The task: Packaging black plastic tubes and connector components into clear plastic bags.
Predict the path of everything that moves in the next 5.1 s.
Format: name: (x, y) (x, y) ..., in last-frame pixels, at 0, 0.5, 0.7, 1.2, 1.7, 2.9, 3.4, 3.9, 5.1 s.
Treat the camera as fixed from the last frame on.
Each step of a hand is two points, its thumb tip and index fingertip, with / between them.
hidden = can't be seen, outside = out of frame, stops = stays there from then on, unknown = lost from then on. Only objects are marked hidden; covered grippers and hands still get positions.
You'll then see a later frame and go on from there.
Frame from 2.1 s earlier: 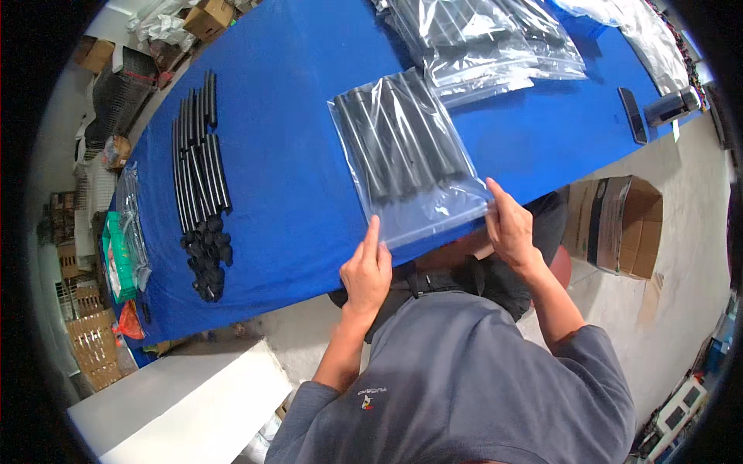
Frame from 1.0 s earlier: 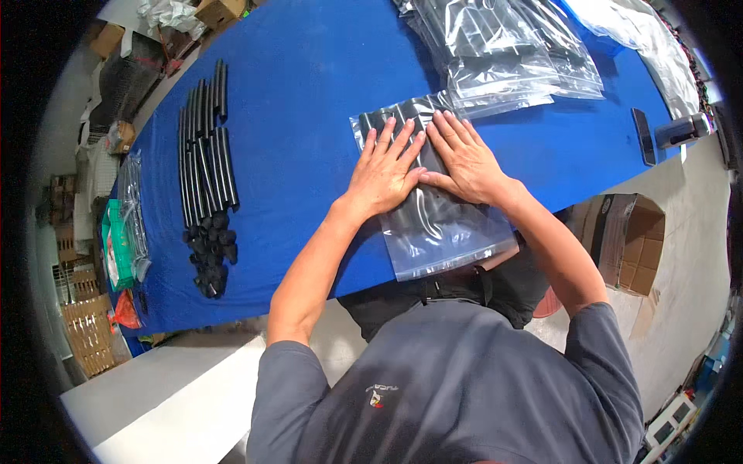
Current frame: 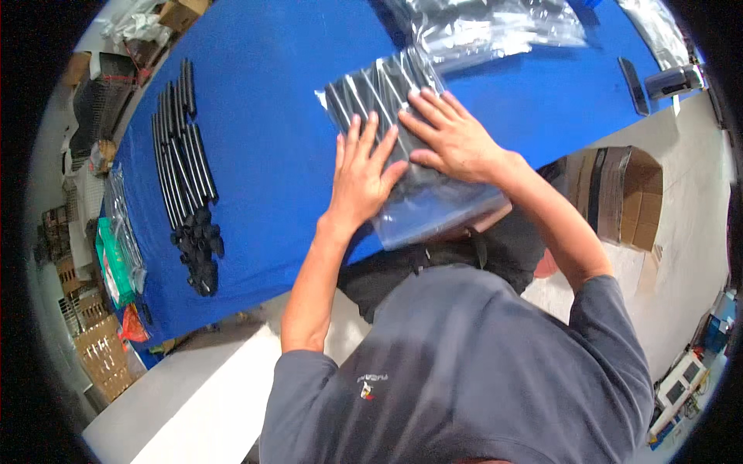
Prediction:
left hand: (403, 164)/(392, 128) (390, 244)/(350, 210) (387, 245)/(349, 212) (377, 240)/(369, 240) (372, 248)/(375, 255) (466, 214)/(473, 210) (478, 206)/(485, 207) (479, 206)/(484, 205) (467, 209)/(471, 206)
right hand: (415, 146)/(405, 105) (502, 203)/(509, 195) (482, 204)/(477, 209) (488, 191)/(482, 200) (485, 203)/(480, 214) (491, 201)/(485, 209) (490, 198)/(485, 208) (490, 200)/(488, 208) (489, 197)/(485, 202)

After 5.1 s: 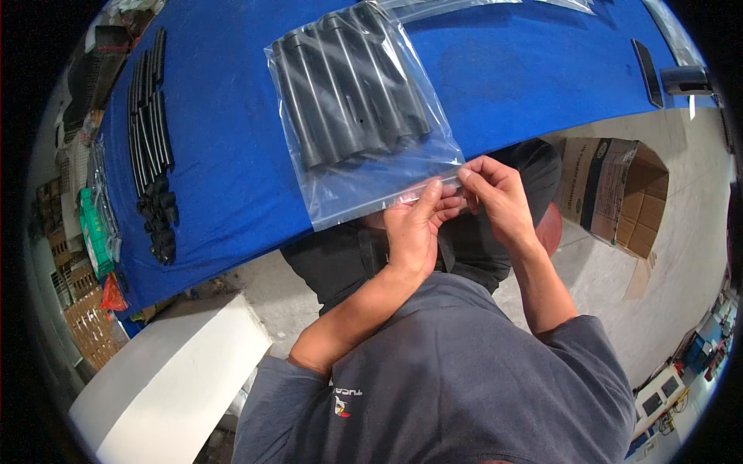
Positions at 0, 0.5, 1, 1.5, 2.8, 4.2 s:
left hand: (433, 182)/(441, 179) (434, 183)/(444, 182) (433, 179)/(445, 179) (409, 184)/(417, 184) (394, 197)/(407, 197) (398, 200)/(414, 199)
right hand: (463, 170)/(459, 175) (456, 173)/(453, 181) (450, 174)/(447, 178) (450, 173)/(449, 180) (455, 178)/(453, 184) (434, 187)/(433, 193)

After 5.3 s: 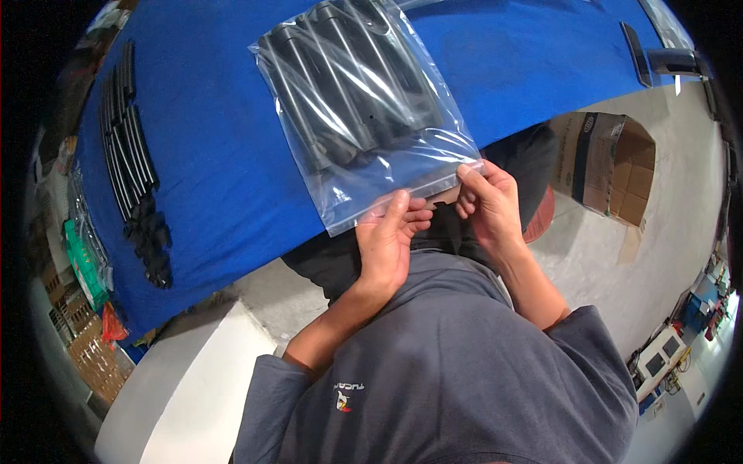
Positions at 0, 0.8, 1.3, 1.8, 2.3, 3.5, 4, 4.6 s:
clear zip bag of black tubes: (362, 107) (365, 101) (368, 101) (368, 103) (371, 100) (376, 96) stops
left hand: (397, 195)/(408, 191) (349, 214)/(365, 208) (341, 222)/(355, 213) (344, 223)/(357, 215) (346, 222)/(359, 215) (345, 224)/(358, 219) (350, 224)/(363, 221) (351, 221)/(365, 221)
right hand: (463, 166)/(462, 173) (432, 180)/(433, 190) (423, 186)/(427, 193) (424, 185)/(425, 192) (410, 191)/(417, 200) (384, 206)/(391, 213) (377, 211)/(383, 218) (373, 209)/(378, 217)

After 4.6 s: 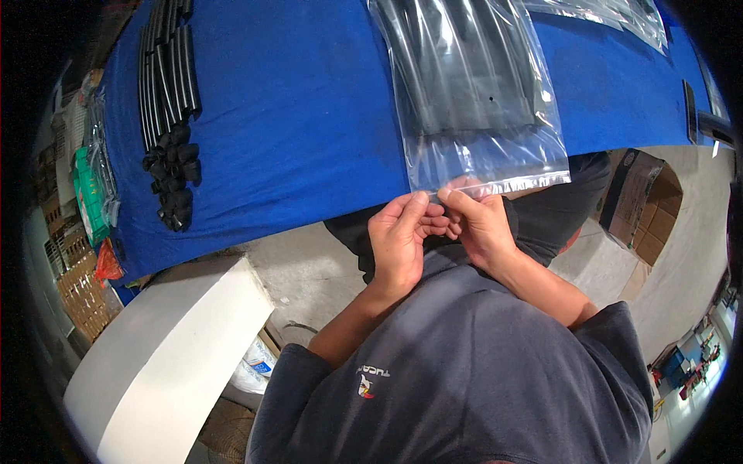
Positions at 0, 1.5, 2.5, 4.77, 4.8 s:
clear zip bag of black tubes: (474, 79) (472, 78) (457, 80) (440, 79) (441, 79)
left hand: (417, 194)/(430, 197) (416, 211)/(422, 221) (395, 187)/(402, 203) (382, 69)/(374, 77) (382, 69)/(376, 78)
right hand: (445, 188)/(446, 196) (417, 194)/(418, 202) (414, 193)/(411, 201) (492, 59)/(497, 67) (494, 61)/(496, 70)

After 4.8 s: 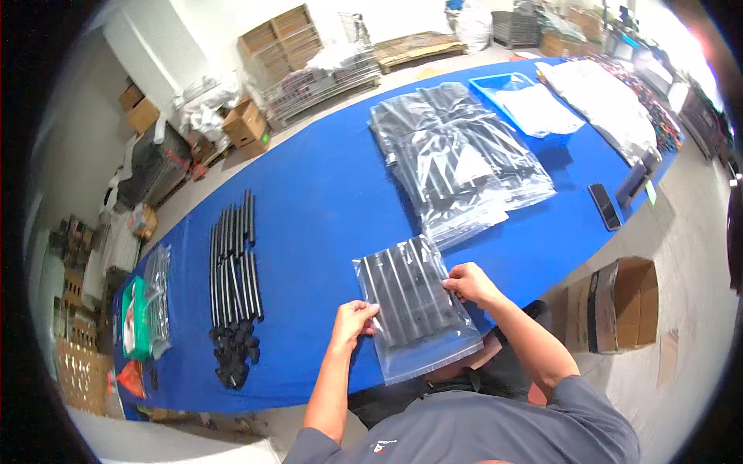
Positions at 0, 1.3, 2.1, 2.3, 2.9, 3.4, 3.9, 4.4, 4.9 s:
clear zip bag of black tubes: (413, 305) (416, 324) (455, 267) (461, 238) (479, 173) (475, 122) (465, 122) (457, 123) (457, 123)
left hand: (377, 305)/(374, 310) (383, 323)/(376, 331) (396, 258)/(390, 269) (405, 228)/(402, 233) (439, 163)/(437, 165) (441, 116)/(433, 116) (461, 131)/(459, 131) (466, 137)/(466, 136) (271, 291)/(264, 287)
right hand: (443, 283)/(447, 288) (468, 281)/(469, 291) (500, 222)/(496, 232) (503, 192)/(498, 202) (509, 140)/(509, 148) (504, 103)/(507, 102) (517, 163)/(513, 158) (482, 288)/(480, 282) (475, 283)/(474, 278)

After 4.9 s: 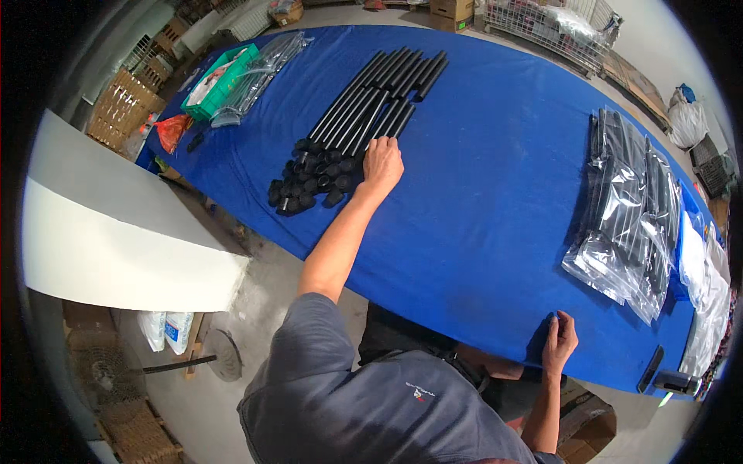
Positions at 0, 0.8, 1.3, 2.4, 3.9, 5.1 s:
black plastic tube: (397, 130) (510, 251) (521, 275) (489, 359) (546, 309) (534, 304)
round black connector cap: hidden hidden (330, 192) (495, 284) hidden hidden
left hand: (397, 152)/(393, 143) (482, 255)/(477, 243) (343, 202)/(333, 190) (483, 335)/(502, 297) (497, 307)/(506, 290) (514, 329)/(530, 303)
right hand: (557, 317)/(559, 312) (501, 287)/(520, 260) (521, 309)/(537, 296) (480, 374)/(483, 362) (545, 308)/(559, 293) (541, 310)/(548, 312)

